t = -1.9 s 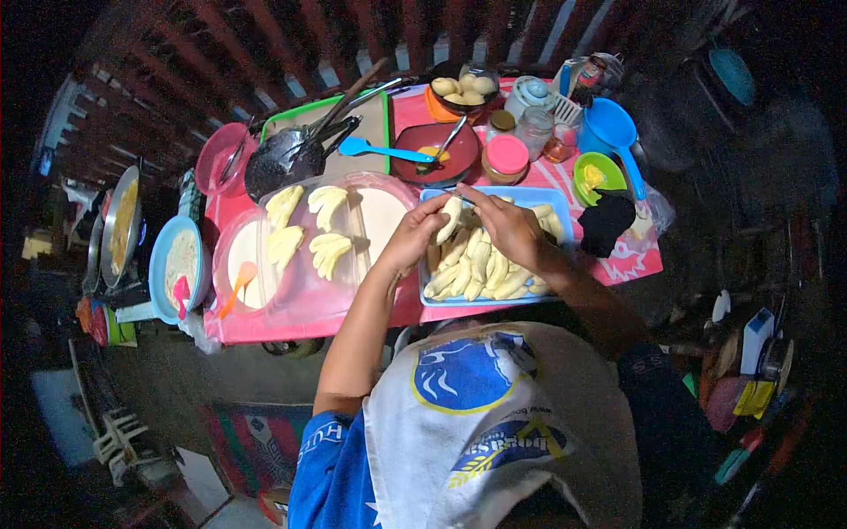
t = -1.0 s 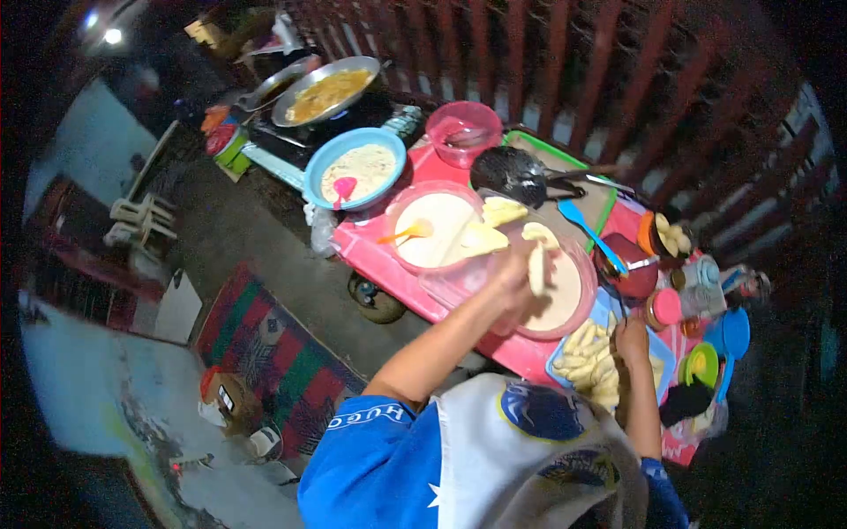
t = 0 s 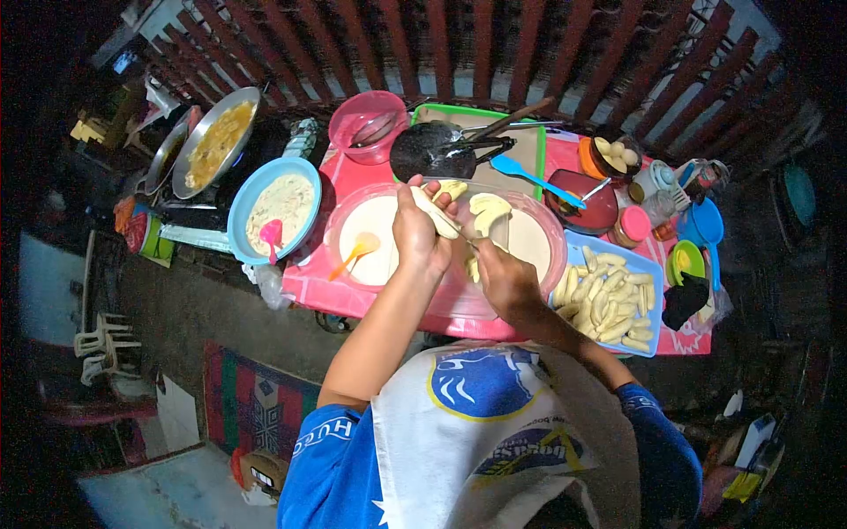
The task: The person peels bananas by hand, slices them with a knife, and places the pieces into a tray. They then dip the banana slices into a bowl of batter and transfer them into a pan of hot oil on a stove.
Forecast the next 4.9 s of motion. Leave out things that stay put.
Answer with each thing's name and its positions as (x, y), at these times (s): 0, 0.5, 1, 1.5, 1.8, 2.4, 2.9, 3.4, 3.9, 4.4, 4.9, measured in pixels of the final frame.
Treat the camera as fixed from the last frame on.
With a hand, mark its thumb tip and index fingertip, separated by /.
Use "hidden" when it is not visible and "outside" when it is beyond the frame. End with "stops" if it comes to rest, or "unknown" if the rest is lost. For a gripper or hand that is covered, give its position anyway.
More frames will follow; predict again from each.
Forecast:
left hand: (401, 186)/(421, 178) (405, 189)/(424, 184) (414, 195)/(434, 187) (409, 195)/(430, 187) (403, 192)/(422, 186) (386, 182)/(403, 174) (395, 184)/(412, 177) (400, 189)/(419, 187) (397, 198)/(411, 190) (402, 201)/(418, 192) (390, 200)/(408, 192)
right hand: (482, 260)/(481, 248) (479, 259)/(477, 246) (472, 249)/(471, 235) (464, 242)/(460, 225) (458, 240)/(454, 226) (480, 255)/(476, 243) (479, 256)/(476, 244) (469, 250)/(467, 240) (455, 247)/(453, 232) stops

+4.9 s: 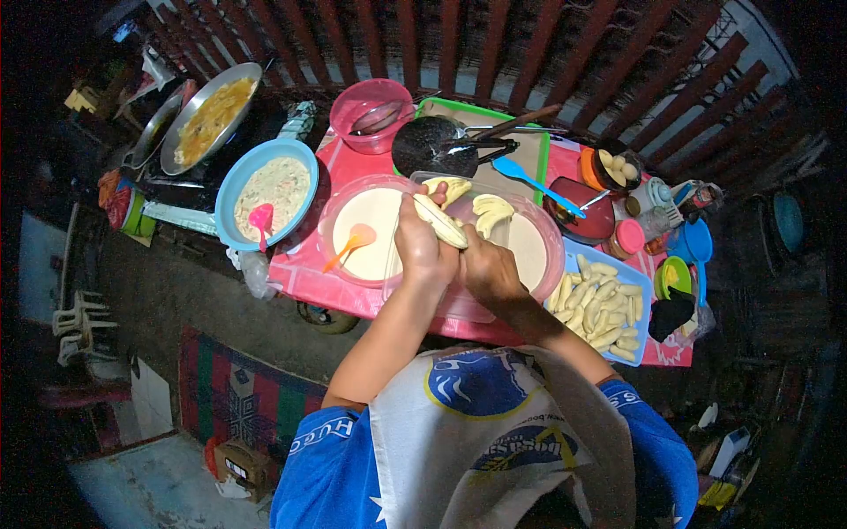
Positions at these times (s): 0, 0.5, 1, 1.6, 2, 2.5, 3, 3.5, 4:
wooden-handled kitchen knife: hidden (474, 256) (467, 257) (463, 258) (474, 257) (488, 255) (501, 254) (571, 234) (546, 275)
peeled banana: (439, 221) (422, 213) (427, 220) (435, 228) (434, 231) (434, 235) (443, 228) (477, 252) (499, 246)
left hand: (403, 194)/(423, 187) (385, 186)/(406, 179) (391, 194)/(414, 190) (397, 199)/(418, 196) (398, 206)/(415, 199) (394, 213)/(418, 198) (414, 205)/(436, 192) (477, 248)/(490, 239) (497, 248)/(487, 227)
right hand: (467, 249)/(468, 237) (486, 270)/(488, 263) (478, 270)/(478, 260) (469, 266)/(467, 251) (459, 261)/(461, 250) (456, 255)/(455, 246) (475, 245)/(473, 229) (569, 243)/(559, 223) (527, 264)/(514, 257)

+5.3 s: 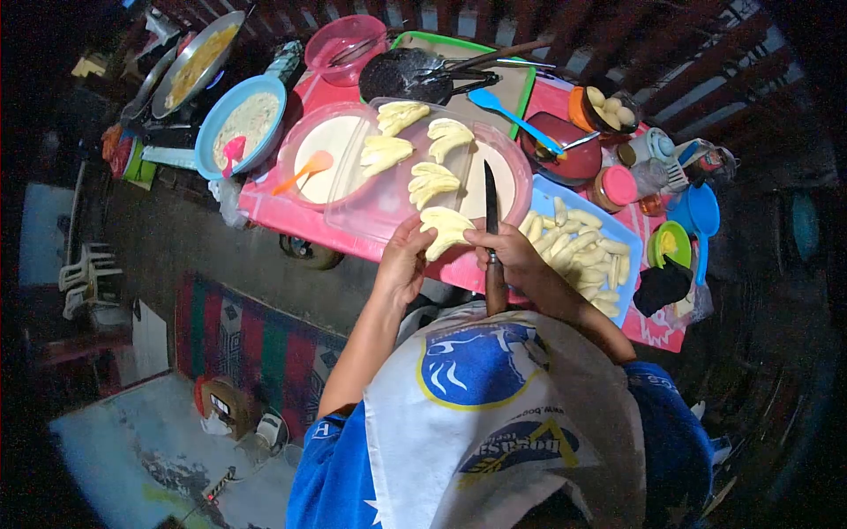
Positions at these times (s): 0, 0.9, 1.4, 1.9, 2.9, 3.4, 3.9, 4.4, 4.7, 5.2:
wooden-handled kitchen knife: (492, 238) (446, 211) (553, 274) (542, 260) (512, 222) (442, 213) (425, 200) stops
peeled banana: (445, 227) (413, 222) stops
peeled banana: hidden hidden hidden hidden (449, 152) (391, 146) (390, 157) (390, 165) (387, 165) (345, 137)
left hand: (434, 230)/(429, 214) (401, 247)/(402, 228) (504, 229)/(507, 215) (616, 252)/(622, 239) (427, 107)/(443, 101) (351, 102)/(375, 99) (354, 115)/(378, 111) (355, 124)/(380, 118) (357, 124)/(380, 118) (311, 107)/(333, 98)
right hand: (468, 234)/(466, 235) (428, 219)/(440, 203) (539, 288)/(533, 287) (641, 338)/(631, 342) (512, 238)/(514, 222) (446, 231)/(450, 219) (433, 221)/(434, 205) (420, 205)/(420, 190) (416, 197)/(414, 178) (432, 213)/(431, 201)

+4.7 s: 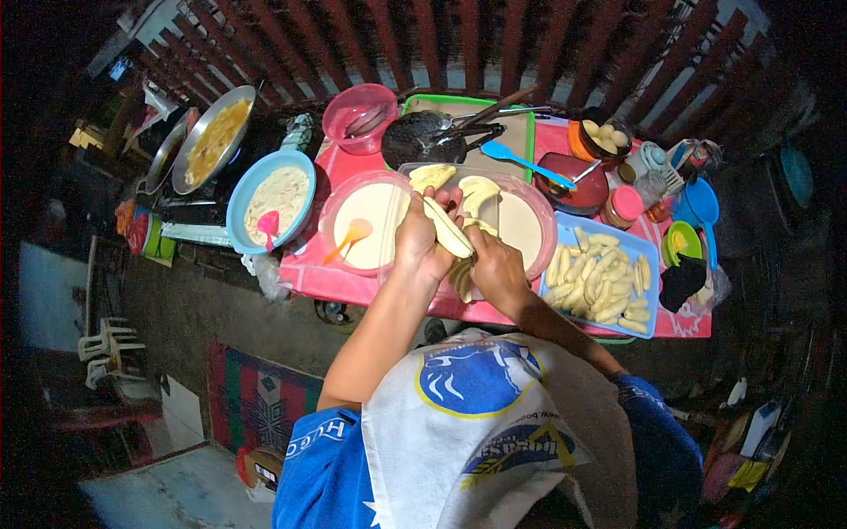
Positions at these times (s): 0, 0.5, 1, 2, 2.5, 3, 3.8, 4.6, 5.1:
wooden-handled kitchen knife: (481, 255) (479, 256) (479, 253) hidden hidden (460, 258) (454, 266) (442, 262) (443, 249)
peeled banana: (447, 227) (405, 206) (421, 206) (433, 221) (431, 229) (394, 219) (406, 228) (408, 236) (410, 239)
left hand: (414, 194)/(435, 187) (369, 182)/(389, 172) (376, 177)/(398, 170) (396, 190)/(416, 183) (394, 200)/(414, 194) (355, 199)/(376, 185) (359, 204)/(383, 191) (365, 209)/(385, 200) (371, 215)/(387, 203)
right hand: (473, 251)/(470, 235) (488, 263)/(485, 253) (489, 267)/(487, 255) (466, 253)/(462, 235) (457, 254)/(444, 228) (472, 269)/(471, 260) (461, 275)/(462, 266) (447, 268)/(442, 254) (444, 265)/(434, 246)

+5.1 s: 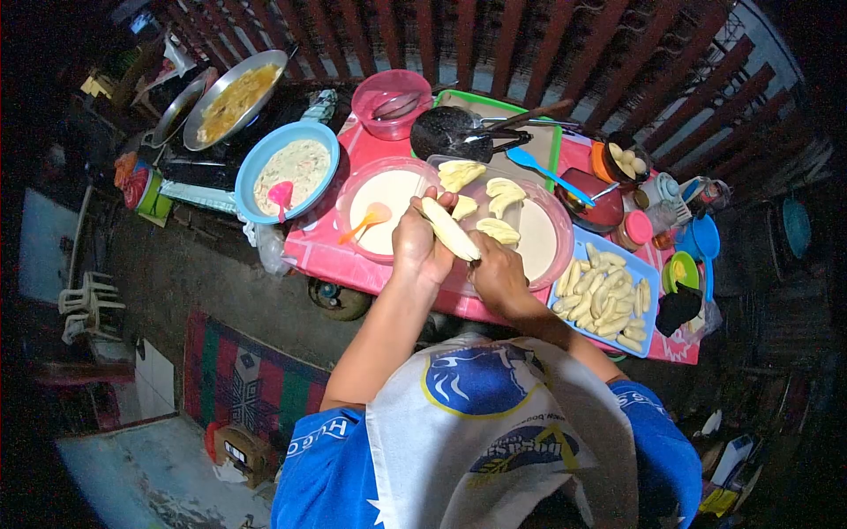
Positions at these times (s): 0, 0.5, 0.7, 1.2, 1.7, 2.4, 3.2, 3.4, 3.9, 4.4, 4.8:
wooden-handled kitchen knife: (480, 244) (483, 231) (506, 224) (523, 219) (536, 223) (459, 226) (445, 224) (459, 227) (472, 261) (466, 238) (534, 280)
peeled banana: (450, 229) (444, 222) (452, 218) (469, 226) (484, 241) (408, 208) (402, 209) (414, 217) (430, 261) (436, 247) (444, 246)
left hand: (412, 198)/(432, 189) (419, 194)/(441, 187) (444, 199)/(457, 199) (465, 212)/(472, 211) (487, 249)/(489, 215) (404, 200)/(400, 187) (391, 188)/(397, 194) (404, 193)/(411, 202) (423, 248)/(426, 250) (414, 242)/(419, 228) (473, 233)/(474, 213)
right hand: (477, 260)/(471, 240) (485, 238)/(481, 223) (501, 228)/(493, 204) (524, 222)/(508, 199) (518, 226)/(514, 214) (436, 211)/(436, 216) (416, 216)/(421, 213) (428, 222)/(435, 220) (446, 261)/(451, 268) (452, 244)/(462, 245) (515, 278)/(519, 278)

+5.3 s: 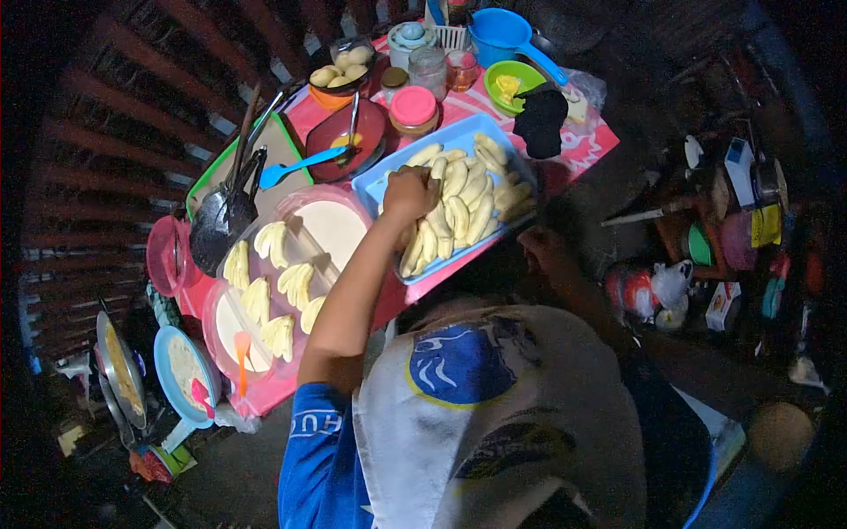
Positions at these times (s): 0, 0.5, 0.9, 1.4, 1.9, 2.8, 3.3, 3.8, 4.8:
wooden-handled kitchen knife: (417, 242) (500, 183) (415, 189) (318, 293) (300, 327) (271, 332) (269, 328) (274, 347) (266, 353)
peeled banana: hidden (431, 145) (358, 173) (261, 284) (250, 311) (254, 335) (253, 340) (228, 337) (224, 336)
left hand: (434, 183)/(428, 174) (438, 144)/(446, 155) (305, 175)/(343, 149) (220, 279)/(231, 255) (209, 313)/(216, 292) (221, 324)/(222, 321) (218, 331)/(219, 327) (195, 334)/(198, 330) (190, 337)/(194, 328)
right hand: (521, 235)/(523, 244) (473, 191)/(478, 183) (392, 174)/(380, 194) (327, 305)/(319, 290) (313, 334)/(309, 329) (287, 340)/(273, 334) (284, 339)/(266, 326) (281, 355)/(272, 346) (279, 359)/(268, 352)

